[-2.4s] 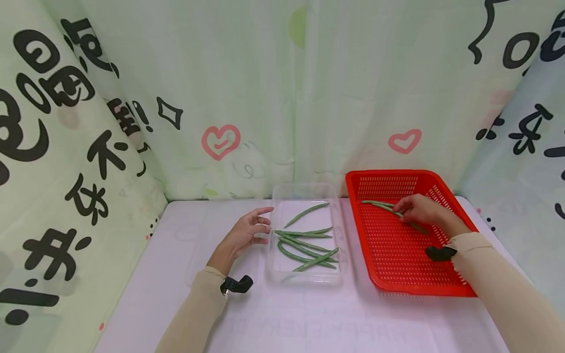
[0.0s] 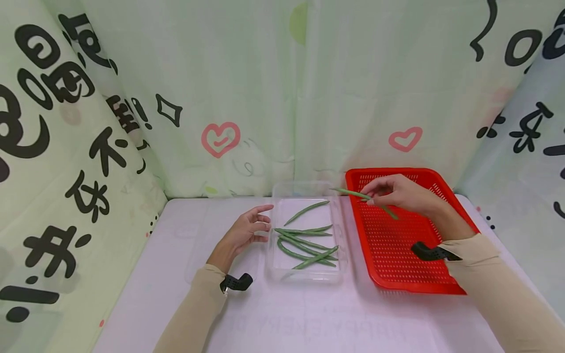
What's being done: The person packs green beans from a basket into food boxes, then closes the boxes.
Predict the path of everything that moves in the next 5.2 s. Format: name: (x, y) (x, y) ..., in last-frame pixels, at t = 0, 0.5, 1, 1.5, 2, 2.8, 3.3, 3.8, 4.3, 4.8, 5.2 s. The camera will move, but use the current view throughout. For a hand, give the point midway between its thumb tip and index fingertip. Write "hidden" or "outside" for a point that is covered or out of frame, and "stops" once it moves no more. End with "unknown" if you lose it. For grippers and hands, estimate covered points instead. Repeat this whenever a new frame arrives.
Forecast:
green bean: (369, 199) (348, 202) (325, 205) (310, 243) stops
right hand: (371, 199) (352, 202) (332, 206) (335, 204) (362, 198) (382, 193) (389, 197) (393, 202) (397, 208) (395, 212) (393, 208)

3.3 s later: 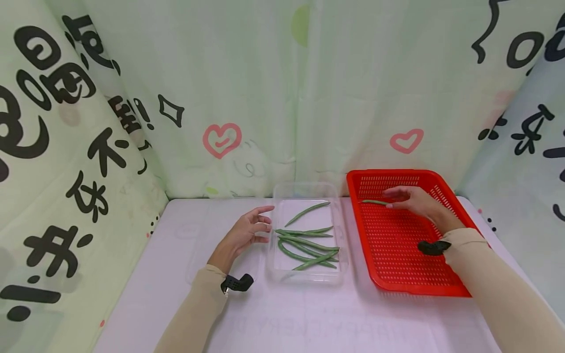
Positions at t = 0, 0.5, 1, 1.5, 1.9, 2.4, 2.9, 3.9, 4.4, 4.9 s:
green bean: (395, 205) (397, 207) (399, 212) (395, 213) (392, 210) (391, 206) (392, 203) (344, 205) (324, 208) (306, 228)
right hand: (390, 199) (394, 205) (399, 211) (397, 214) (394, 210) (394, 207) (395, 204) (352, 206) (331, 209) (323, 208)

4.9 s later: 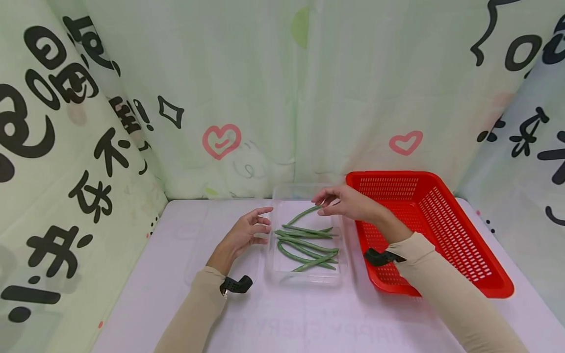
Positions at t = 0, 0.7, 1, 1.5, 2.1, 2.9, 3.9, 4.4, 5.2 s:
translucent plastic box lid: (225, 243) (225, 243) (225, 243) (225, 243) (225, 243) (225, 243) (227, 242) (217, 239) (252, 221)
left hand: (279, 217) (272, 219) (267, 220) (256, 223) (233, 232) (203, 244) (202, 248) (191, 244) (221, 227)
right hand: (322, 208) (329, 211) (332, 213) (336, 222) (330, 238) (320, 258) (297, 255) (288, 251) (299, 231)

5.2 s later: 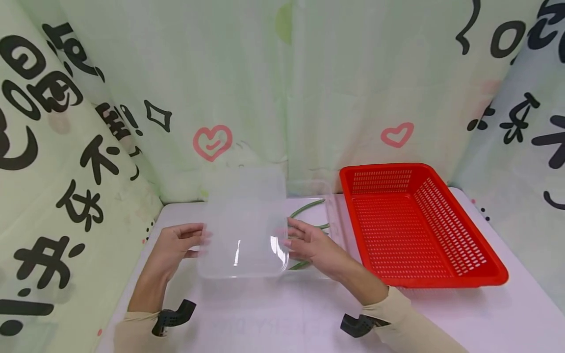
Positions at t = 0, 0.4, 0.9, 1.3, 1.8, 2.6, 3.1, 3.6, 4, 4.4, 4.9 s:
translucent plastic box lid: (245, 222) (261, 218) (269, 207) (280, 203) (299, 203) (303, 198) (303, 195) (301, 193) (298, 190) (290, 186) (287, 198)
left hand: (216, 229) (230, 225) (240, 220) (256, 220) (266, 192) (310, 166) (310, 168) (302, 166) (286, 163) (265, 160) (252, 177)
right hand: (293, 229) (308, 225) (314, 213) (315, 200) (326, 187) (315, 199) (310, 201) (311, 197) (328, 191) (333, 209) (339, 217)

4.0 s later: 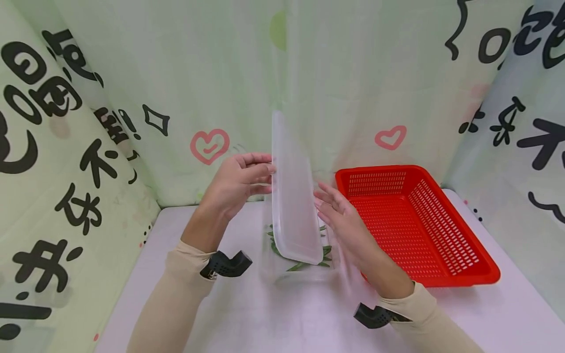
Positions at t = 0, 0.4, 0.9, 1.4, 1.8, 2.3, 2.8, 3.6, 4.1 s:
translucent plastic box lid: (294, 191) (287, 187) (284, 199) (291, 209) (294, 223) (295, 231) stops
left hand: (282, 165) (262, 162) (249, 179) (254, 206) (262, 228) (265, 235) (267, 236) (270, 236) (273, 236)
right hand: (324, 192) (329, 210) (335, 218) (341, 222) (341, 236) (335, 242) unknown

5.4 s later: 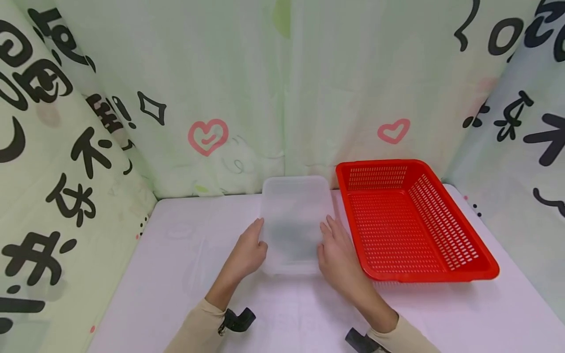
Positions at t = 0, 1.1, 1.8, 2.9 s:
left hand: (271, 227) (293, 216) (290, 210) (299, 219)
right hand: (327, 232) (316, 221) (318, 216) (308, 221)

